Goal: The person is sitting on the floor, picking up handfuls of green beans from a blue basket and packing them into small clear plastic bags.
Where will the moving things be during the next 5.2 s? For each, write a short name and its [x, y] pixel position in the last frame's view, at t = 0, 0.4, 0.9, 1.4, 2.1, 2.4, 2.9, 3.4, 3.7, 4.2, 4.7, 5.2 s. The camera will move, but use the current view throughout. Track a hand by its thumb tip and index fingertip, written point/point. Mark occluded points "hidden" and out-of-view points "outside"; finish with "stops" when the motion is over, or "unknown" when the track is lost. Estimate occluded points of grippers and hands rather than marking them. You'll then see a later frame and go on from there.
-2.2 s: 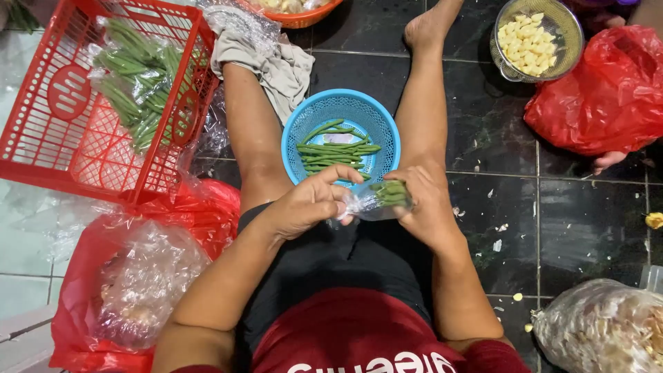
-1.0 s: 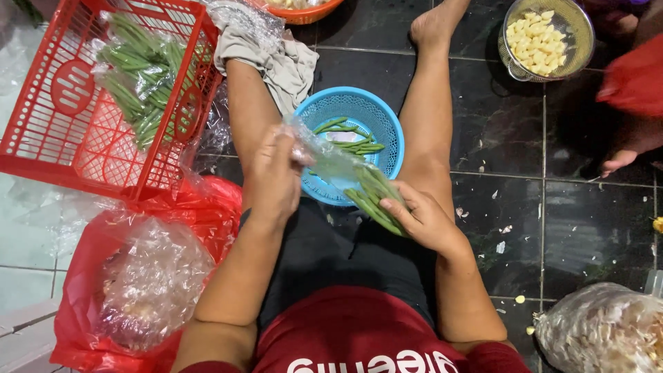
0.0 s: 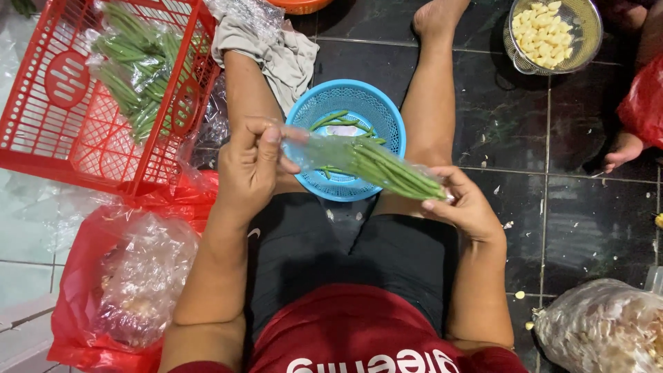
small clear bag of green beans: [368, 164] [363, 143] [381, 136] [384, 133] [383, 110] [395, 102] [361, 104] hidden hidden hidden hidden hidden
small clear bag of green beans: hidden hidden hidden hidden hidden hidden hidden hidden hidden hidden [152, 38] [219, 18]
left hand: [273, 127]/[282, 138] [274, 119]/[285, 126] [297, 125]/[299, 126] [277, 115]/[284, 114] [283, 134]/[284, 129] [288, 134]/[289, 130] [304, 106]/[311, 104] outside [201, 58]/[188, 39] [177, 46]/[177, 51] [148, 55]/[152, 58] [227, 64]/[225, 59]
right hand: [421, 206]/[428, 172] [444, 149]/[444, 140] [485, 118]/[476, 125] [445, 109]/[452, 101] [405, 72]/[397, 75] [475, 70]/[452, 65] [426, 91]/[412, 83] [417, 126]/[403, 123] [398, 131]/[389, 131] [399, 133]/[388, 133] [399, 144]/[392, 142] [391, 126]/[379, 122]

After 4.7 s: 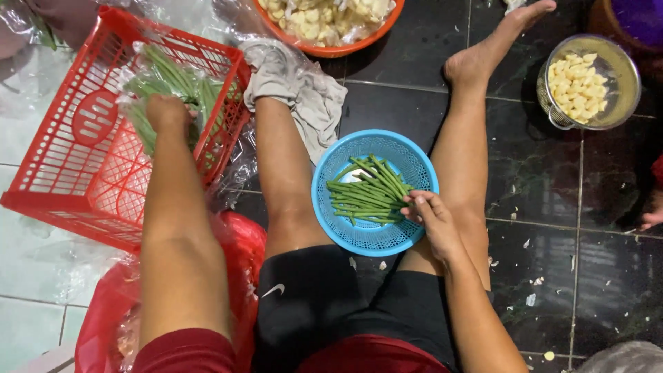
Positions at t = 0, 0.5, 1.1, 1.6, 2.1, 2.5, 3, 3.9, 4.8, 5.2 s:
small clear bag of green beans: [171, 79] [248, 87] [412, 250] [413, 264] [413, 267] [393, 278] [403, 288] [386, 255] [413, 253] [450, 218]
left hand: [167, 95]/[170, 98] [254, 131]/[251, 124] [395, 242]/[396, 226] [368, 262]/[367, 231] [361, 274]/[373, 240] [375, 277]/[372, 223] [395, 297]/[408, 260] [381, 253]/[380, 258] [375, 259]/[373, 243] [295, 221]/[304, 222]
right hand: [422, 198]/[414, 193] [417, 186]/[403, 178] [398, 254]/[412, 213] [414, 273]/[410, 238] [420, 273]/[417, 244] [393, 284]/[387, 277] [419, 278]/[420, 273] [416, 247]/[410, 244] [480, 256]/[409, 218] [507, 207]/[505, 194]

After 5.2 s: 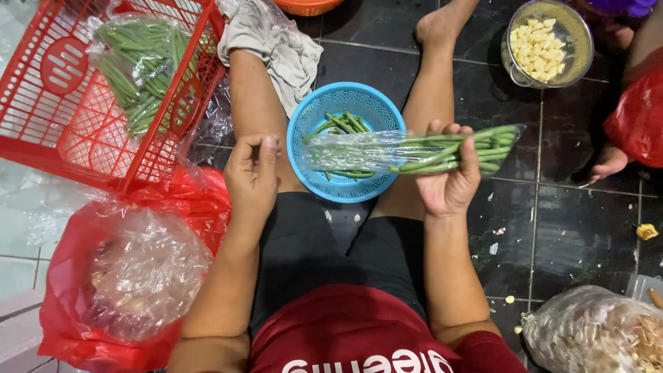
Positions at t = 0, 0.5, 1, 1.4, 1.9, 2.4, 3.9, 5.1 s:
small clear bag of green beans: [420, 152] [429, 166] [426, 169] [426, 172] [439, 149] [413, 117] [385, 125] hidden
left hand: [271, 139]/[280, 143] [339, 182]/[346, 172] [316, 167]/[320, 142] [335, 175]/[338, 186] [279, 127]/[277, 123] [293, 137]/[295, 132] [356, 159]/[345, 113] [167, 140]/[135, 122]
right hand: [471, 139]/[469, 125] [472, 151]/[471, 135] [478, 150]/[480, 138] [474, 150]/[477, 137] [491, 138]/[498, 122] [436, 103]/[454, 85] [415, 98]/[401, 90] [368, 150]/[369, 134]

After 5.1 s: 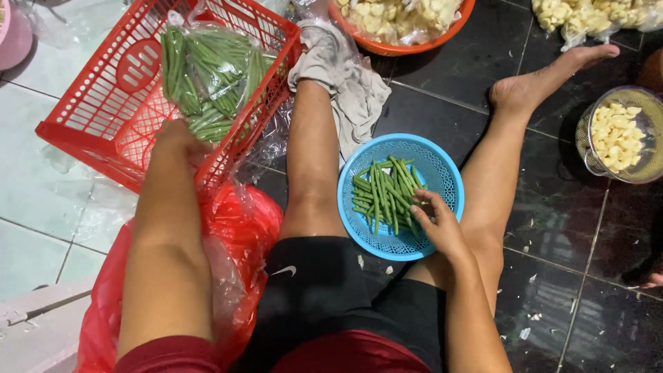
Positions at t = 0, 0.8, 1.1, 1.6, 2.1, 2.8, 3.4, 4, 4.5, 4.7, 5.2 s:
small clear bag of green beans: hidden [218, 105] [356, 156] [433, 241] [418, 256] [420, 264] [425, 265] [420, 256] [410, 257] [410, 257] [397, 257]
left hand: [213, 155]/[186, 132] [204, 107]/[205, 117] [348, 180]/[350, 163] [416, 249]/[419, 235] [396, 245]/[394, 228] [381, 256]/[393, 238] [403, 274]/[412, 259] [393, 250]/[391, 241] [269, 167]/[281, 156] [369, 234]/[369, 227] [373, 224]/[380, 206]
right hand: [412, 209]/[416, 193] [428, 237]/[427, 221] [412, 236]/[410, 218] [411, 249]/[421, 231] [422, 265]/[426, 249] [426, 268]/[428, 253] [416, 271]/[421, 251] [415, 265]/[417, 245] [420, 266]/[419, 254] [421, 265]/[418, 252] [423, 259]/[412, 247]

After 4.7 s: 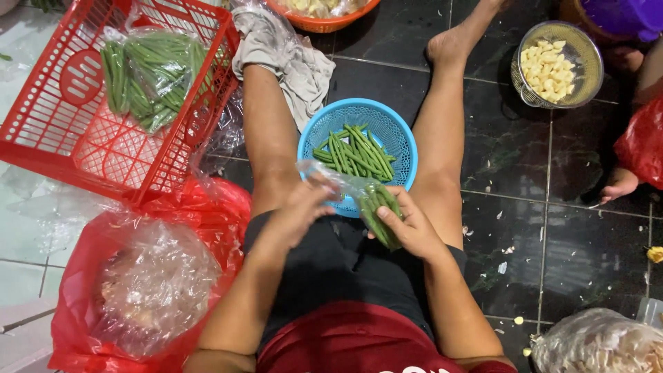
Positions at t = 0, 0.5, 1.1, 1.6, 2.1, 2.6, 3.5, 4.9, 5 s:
small clear bag of green beans: [368, 202] [356, 204] [359, 208] [358, 209] [368, 202] [369, 200] [383, 223] [362, 169] [363, 161]
left hand: [328, 189]/[328, 184] [327, 176]/[331, 158] [346, 194]/[345, 185] [374, 204]/[362, 208] [362, 195]/[364, 210] [358, 199]/[347, 177] [387, 219]/[379, 216] [347, 149]/[372, 141] [332, 137]/[358, 126]
right hand: [379, 207]/[375, 196] [380, 202]/[369, 193] [385, 199]/[372, 201] [374, 207]/[374, 199] [380, 199]/[380, 194] [382, 194]/[387, 191] [385, 210]/[401, 213] [384, 238]/[393, 229] [344, 257]/[345, 243]

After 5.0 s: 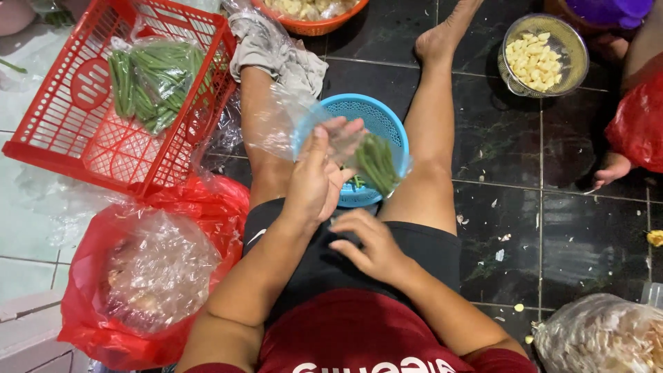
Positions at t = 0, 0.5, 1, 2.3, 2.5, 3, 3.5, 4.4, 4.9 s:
small clear bag of green beans: [347, 150] [373, 154] [390, 149] [395, 126] [383, 129] [364, 135] [371, 120] [390, 125] [363, 124]
left hand: [316, 127]/[341, 117] [306, 147]/[320, 140] [309, 153]/[305, 151] [289, 159]/[290, 153] [290, 159]/[292, 155] [293, 162]/[295, 157] stops
right hand: [333, 244]/[334, 230] [448, 147]/[441, 134] [471, 130]/[468, 125] [426, 105]/[440, 96] [407, 113]/[422, 103] [376, 110]/[385, 107] [383, 100]/[385, 98] [421, 105]/[423, 100] [381, 117]/[381, 111]

